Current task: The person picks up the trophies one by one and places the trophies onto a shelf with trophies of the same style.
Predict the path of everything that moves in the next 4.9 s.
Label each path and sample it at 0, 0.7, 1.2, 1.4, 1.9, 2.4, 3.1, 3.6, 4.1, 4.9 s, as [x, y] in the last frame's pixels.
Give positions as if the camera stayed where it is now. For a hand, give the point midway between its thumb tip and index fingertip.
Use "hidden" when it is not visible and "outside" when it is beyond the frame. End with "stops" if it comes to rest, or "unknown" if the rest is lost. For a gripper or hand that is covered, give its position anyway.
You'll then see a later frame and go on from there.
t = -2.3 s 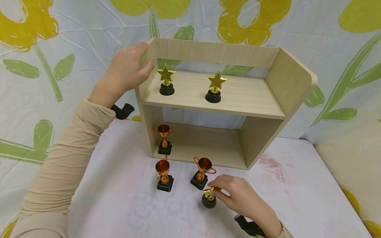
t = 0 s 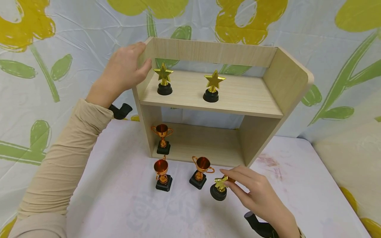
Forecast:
gold star trophy: [220, 188] [223, 184] [226, 182] [227, 181] [230, 178] [233, 173] [235, 168] [237, 164] [238, 161] [240, 154]
right hand: [229, 179] [233, 174] [235, 171] [236, 170] [240, 166] [242, 161] [245, 155] [246, 151] [248, 147] [252, 141]

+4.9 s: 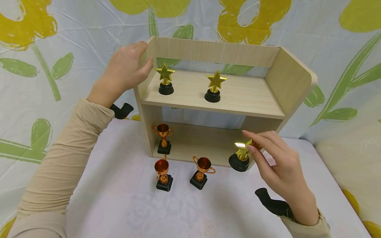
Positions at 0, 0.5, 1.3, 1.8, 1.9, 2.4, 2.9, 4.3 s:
gold star trophy: [242, 155] [245, 152] [250, 145] [254, 135] [254, 133] [259, 118] [261, 110] [259, 98]
right hand: [254, 142] [259, 138] [266, 129] [271, 118] [272, 115] [278, 100] [279, 91] [271, 81]

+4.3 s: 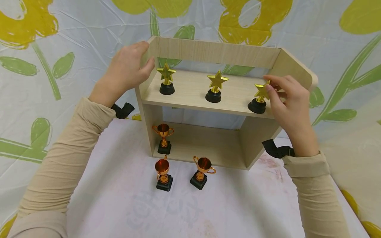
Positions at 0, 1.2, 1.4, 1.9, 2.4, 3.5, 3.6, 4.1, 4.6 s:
right hand: [272, 81] [274, 74] [274, 76] [277, 74] [280, 74] [281, 73] [281, 71] [282, 76] [277, 94]

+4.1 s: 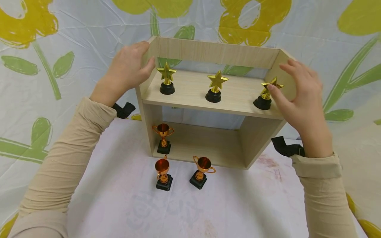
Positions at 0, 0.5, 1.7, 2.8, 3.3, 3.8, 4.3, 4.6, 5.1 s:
right hand: [281, 77] [276, 94] [241, 140] [228, 148] [223, 151] [217, 153] [213, 156] [211, 158] [209, 162]

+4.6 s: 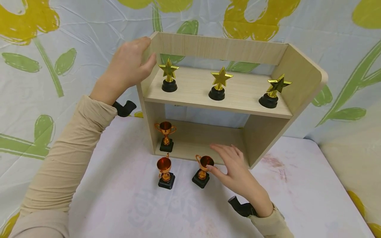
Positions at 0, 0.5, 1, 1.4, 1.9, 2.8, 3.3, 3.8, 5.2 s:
copper cup trophy: [204, 171] [204, 171] [204, 171] [204, 171] [204, 171] [203, 169] [203, 166] [203, 162] [204, 152]
right hand: [214, 157] [212, 161] [210, 162] [209, 162] [210, 162] [210, 160] [211, 157] [211, 153] [211, 145]

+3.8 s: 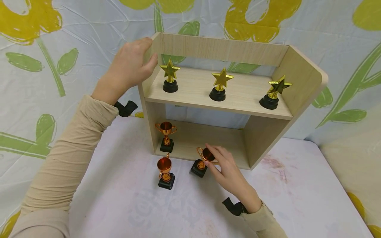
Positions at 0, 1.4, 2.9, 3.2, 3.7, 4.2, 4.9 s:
copper cup trophy: [204, 162] [205, 153] [203, 145] stops
right hand: [211, 154] [212, 145] [210, 135] stops

